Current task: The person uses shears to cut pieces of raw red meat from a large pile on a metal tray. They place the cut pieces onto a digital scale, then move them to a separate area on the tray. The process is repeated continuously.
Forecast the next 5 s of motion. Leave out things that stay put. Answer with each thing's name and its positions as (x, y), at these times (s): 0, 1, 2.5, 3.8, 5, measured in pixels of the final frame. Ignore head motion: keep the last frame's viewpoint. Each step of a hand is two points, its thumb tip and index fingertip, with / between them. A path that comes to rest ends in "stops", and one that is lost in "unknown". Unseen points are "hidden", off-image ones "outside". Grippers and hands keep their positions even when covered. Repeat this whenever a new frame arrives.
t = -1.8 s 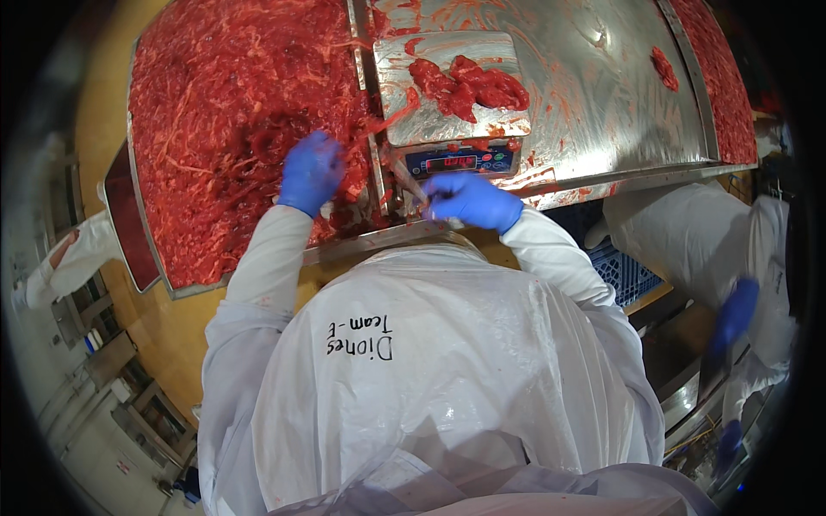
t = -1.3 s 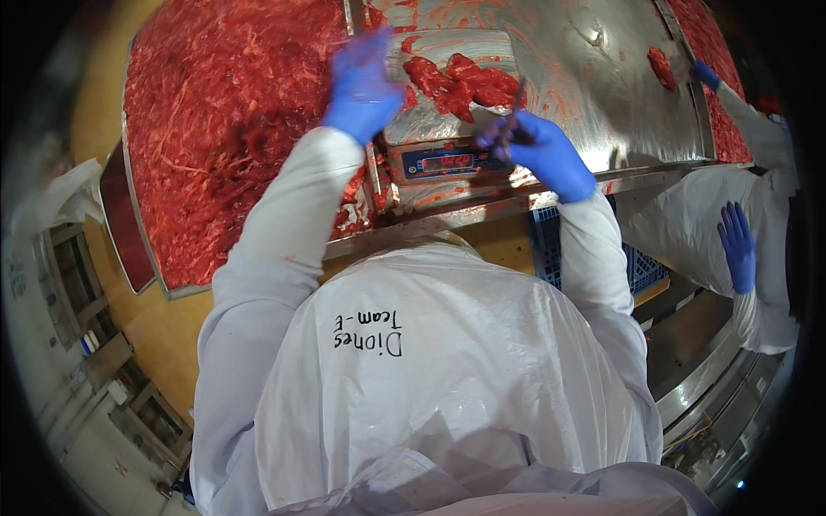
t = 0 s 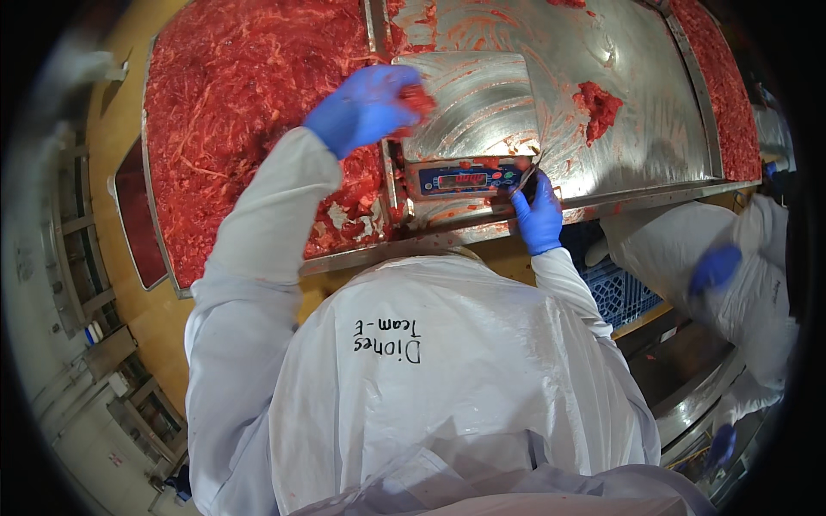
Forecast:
metal shears: (528, 175) (505, 192) (541, 204) (586, 184) (441, 156)
portion of raw red meat: (413, 103) (477, 117) (469, 104) stops
left hand: (421, 123)/(426, 99) (462, 123)/(460, 107) (294, 181)/(288, 160) (308, 164)/(305, 154) (414, 157)/(415, 150)
right hand: (512, 191)/(533, 169) (489, 204)/(506, 172) (559, 191)/(532, 182) (563, 203)/(564, 194) (448, 171)/(441, 173)

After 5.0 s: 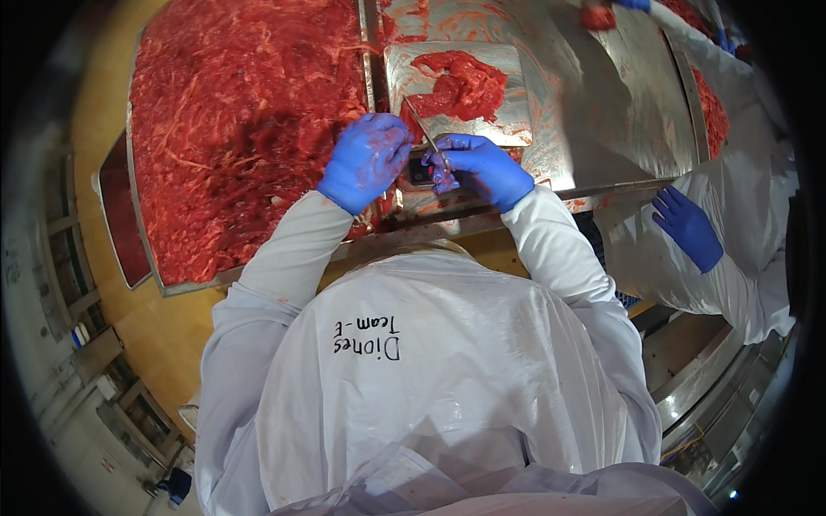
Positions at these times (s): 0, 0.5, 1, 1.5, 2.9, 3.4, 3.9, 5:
metal shears: (432, 144) (418, 212) (496, 107) hidden (518, 167) (457, 147) (446, 158) (509, 166)
portion of raw red meat: (461, 88) (463, 87) (484, 80) (555, 71) hidden hidden hidden hidden
portion of raw red meat: hidden hidden hidden hidden (409, 90) (463, 92) (464, 101) (461, 101)
left hand: (404, 145)/(406, 138) (335, 163)/(333, 154) (446, 112)/(466, 73) (266, 136)/(256, 118) (415, 106)/(422, 91) (419, 135)/(418, 116) (406, 148)/(407, 127) (333, 177)/(331, 161)
right hand: (440, 160)/(432, 162) (433, 228)/(423, 218) (485, 133)/(481, 120) (495, 70)/(508, 57) (504, 185)/(522, 169) (470, 180)/(466, 166) (457, 168)/(443, 171) (525, 177)/(489, 165)

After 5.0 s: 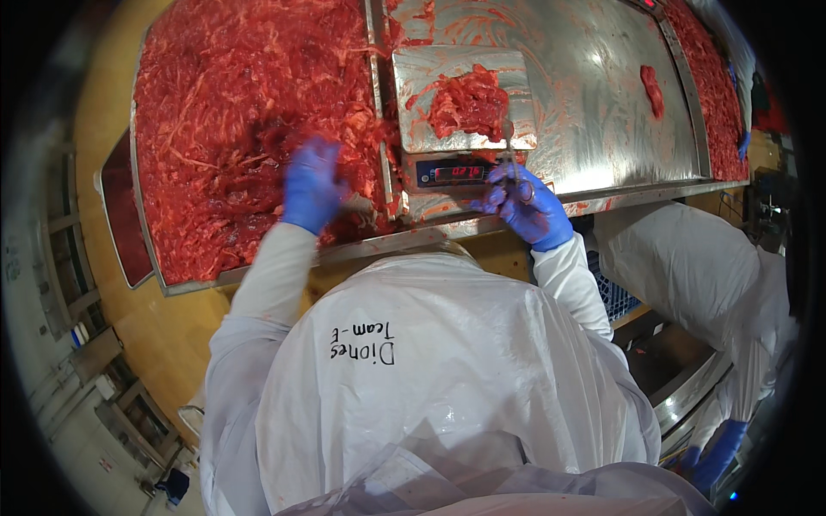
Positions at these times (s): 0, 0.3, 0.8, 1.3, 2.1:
metal shears: (515, 169) (572, 161) (482, 165) (461, 158) (536, 145)
left hand: (339, 178)/(336, 162) (321, 142)/(319, 132) (427, 155)/(434, 140) (414, 157)/(423, 143) (407, 136)/(388, 83)
right hand: (531, 180)/(495, 168) (567, 183)/(555, 168) (488, 195)/(476, 187) (468, 176)/(458, 176) (524, 172)/(528, 165)

